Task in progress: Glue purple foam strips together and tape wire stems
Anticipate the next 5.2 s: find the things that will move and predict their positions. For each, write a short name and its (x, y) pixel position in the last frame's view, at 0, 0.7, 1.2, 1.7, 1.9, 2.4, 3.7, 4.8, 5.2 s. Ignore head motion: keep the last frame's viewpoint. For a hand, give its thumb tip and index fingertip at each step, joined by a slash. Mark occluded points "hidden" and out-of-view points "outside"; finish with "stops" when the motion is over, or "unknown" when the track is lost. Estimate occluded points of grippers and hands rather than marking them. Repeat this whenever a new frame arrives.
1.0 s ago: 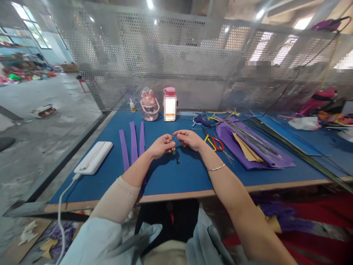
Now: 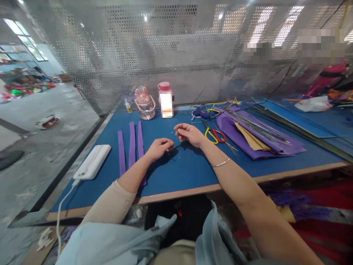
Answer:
scissors with red and yellow handles: (218, 138) (218, 138) (218, 138) (218, 138) (218, 138) (218, 138) (202, 135) (134, 141) (134, 141)
small white-tipped stamen sprig: (175, 143) (170, 139) (172, 140) (173, 140) (175, 142) (175, 145) (161, 136) (169, 137) (169, 136)
left hand: (175, 142)/(174, 146) (170, 136)/(170, 143) (172, 139)/(172, 143) (173, 143)/(172, 147) (175, 143)/(174, 150) (175, 147)/(170, 151) (160, 133)/(161, 142) (169, 136)/(170, 146) (169, 137)/(170, 147)
right hand: (177, 131)/(175, 131) (175, 130)/(177, 133) (174, 129)/(179, 137) (174, 129)/(178, 136) (174, 130)/(174, 134) (173, 131)/(178, 137) (207, 137)/(207, 132) (220, 138)/(224, 138) (218, 136)/(220, 138)

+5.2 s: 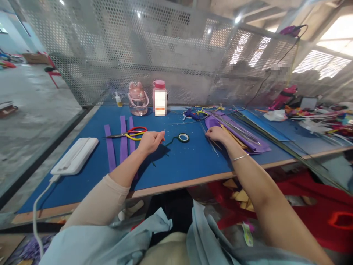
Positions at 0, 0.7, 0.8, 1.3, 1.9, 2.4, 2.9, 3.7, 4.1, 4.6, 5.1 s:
long thin wire stem: (212, 144) (171, 143) (172, 144) (173, 146) (171, 151) (171, 155) (173, 164) (172, 166) (174, 169) (183, 163) (184, 164)
left hand: (165, 132)/(164, 142) (154, 124)/(148, 116) (154, 125)/(145, 115) (150, 121)/(147, 115) (156, 125)/(153, 119) (156, 126)/(155, 123) (159, 132)/(158, 131) (163, 135)/(160, 134) (166, 137)/(163, 136) (171, 137)/(168, 137) (172, 137)/(169, 137)
right hand: (207, 135)/(208, 137) (168, 140)/(171, 141) (168, 142)/(171, 142) (168, 144)/(171, 144) (166, 145)/(168, 145) (166, 149)/(168, 150) (167, 149)/(168, 152) (186, 140)/(177, 131) (170, 143)/(170, 146) (167, 137)/(169, 140) (168, 141)/(171, 139)

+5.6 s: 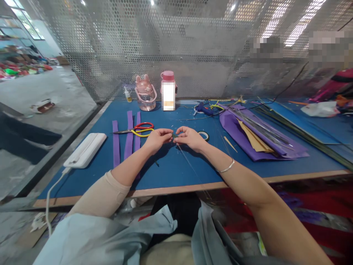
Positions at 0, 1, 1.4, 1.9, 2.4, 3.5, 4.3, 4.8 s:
roll of dark green floral tape: (204, 135) (204, 135) (204, 135) (204, 135) (204, 135) (204, 135) (204, 135) (197, 140)
long thin wire stem: (190, 166) (189, 168) (188, 168) (187, 169) (187, 169) (184, 167) (184, 169) (181, 168)
left hand: (176, 136)/(174, 133) (176, 131)/(173, 137) (175, 133)/(172, 126) (174, 133)/(171, 122) (172, 135)/(165, 120) (175, 133)/(173, 128) (176, 133)/(168, 124) (172, 131)/(164, 122)
right hand: (173, 140)/(177, 134) (174, 144)/(178, 135) (174, 142)/(178, 134) (174, 143)/(178, 135) (174, 142)/(177, 134) (173, 141)/(178, 135) (173, 140)/(178, 135) (185, 139)/(187, 132)

